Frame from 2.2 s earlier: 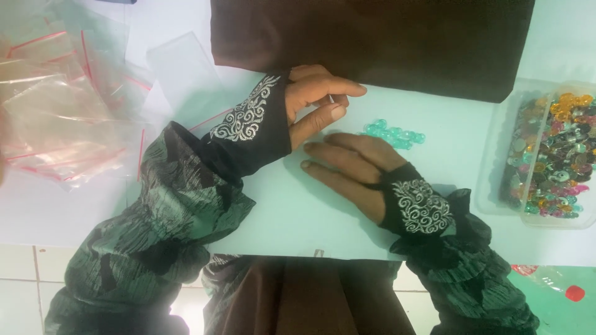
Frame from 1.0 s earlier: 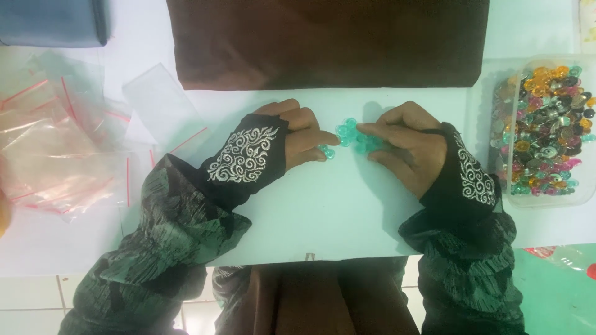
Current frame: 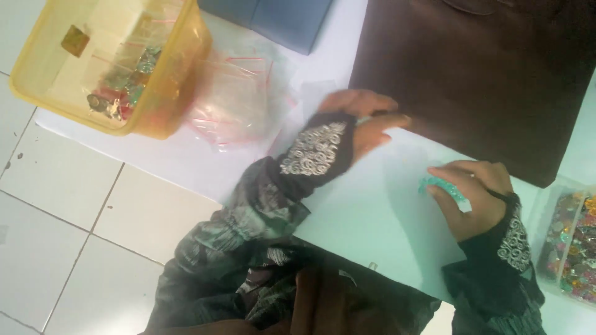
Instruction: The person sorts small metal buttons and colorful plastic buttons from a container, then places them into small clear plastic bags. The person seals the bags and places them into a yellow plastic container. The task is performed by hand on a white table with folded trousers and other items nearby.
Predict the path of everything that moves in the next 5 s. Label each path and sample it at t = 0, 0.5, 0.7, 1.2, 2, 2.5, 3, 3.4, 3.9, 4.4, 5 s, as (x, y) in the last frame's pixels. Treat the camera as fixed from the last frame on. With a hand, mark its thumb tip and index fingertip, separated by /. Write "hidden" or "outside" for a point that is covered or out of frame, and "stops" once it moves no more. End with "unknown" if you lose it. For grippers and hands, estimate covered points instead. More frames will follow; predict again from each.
small clear zip bag: (312, 104) (313, 110) (325, 117) (459, 140) (442, 140) (424, 147) (423, 145) (408, 149) (400, 152) (420, 157) (426, 156)
left hand: (383, 140)/(403, 121) (319, 135)/(324, 116) (331, 149)/(333, 123) (457, 140)/(456, 141) (442, 148)/(434, 142) (433, 164)/(440, 135) (435, 166)/(450, 126) (437, 158)/(428, 149) (431, 166)/(426, 158) (446, 172)/(441, 158) (453, 168)/(445, 154)
right hand: (429, 185)/(429, 171) (328, 136)/(329, 136) (341, 140)/(340, 138) (460, 146)/(485, 131) (456, 158)/(459, 149) (431, 169)/(436, 157) (440, 163)/(433, 153) (483, 175)/(484, 159) (459, 197)/(448, 189) (472, 163)/(467, 158) (439, 191)/(435, 183)

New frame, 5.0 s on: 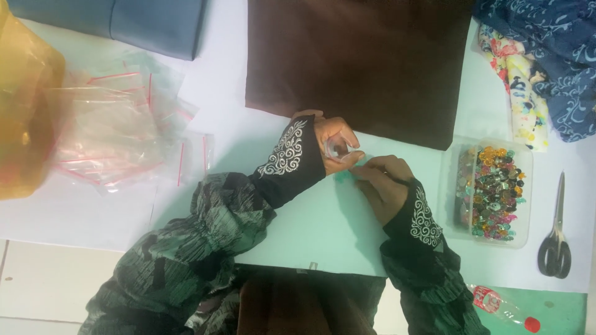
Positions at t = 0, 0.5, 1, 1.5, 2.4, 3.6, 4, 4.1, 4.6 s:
right hand: (359, 178)/(355, 171) (372, 176)/(365, 172) (361, 145)/(362, 136) (349, 163)/(349, 164) (364, 162)/(363, 157) unknown

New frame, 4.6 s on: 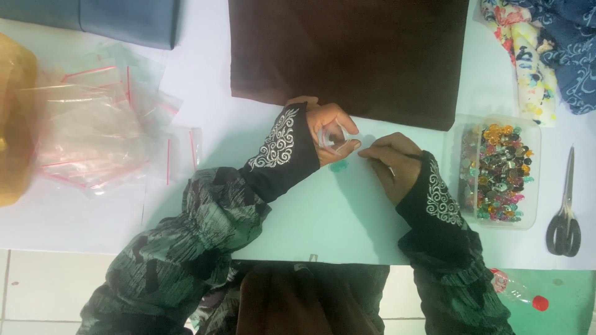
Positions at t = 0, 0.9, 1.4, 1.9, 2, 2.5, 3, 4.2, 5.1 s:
small clear zip bag: (333, 138) (325, 122) (328, 128) (328, 128) (326, 141) (370, 121) (367, 127) (364, 123) (352, 124)
bunch of teal plastic buttons: (339, 166) hidden hidden hidden hidden (356, 139) (359, 145) (357, 141) (347, 135)
left hand: (356, 146)/(353, 132) (345, 139)/(346, 114) (355, 140)/(350, 119) (360, 141)/(362, 112) (360, 145)/(364, 109) (360, 150)/(366, 123) (361, 162)/(366, 131) (366, 154)/(368, 135) (357, 121)/(355, 111)
right hand: (371, 157)/(362, 156) (338, 184)/(331, 170) (369, 146)/(364, 141) (333, 151)/(332, 135) (333, 163)/(339, 150) (394, 89)/(392, 94) (385, 92)/(388, 81) (382, 101)/(387, 83) (365, 118)/(363, 114)

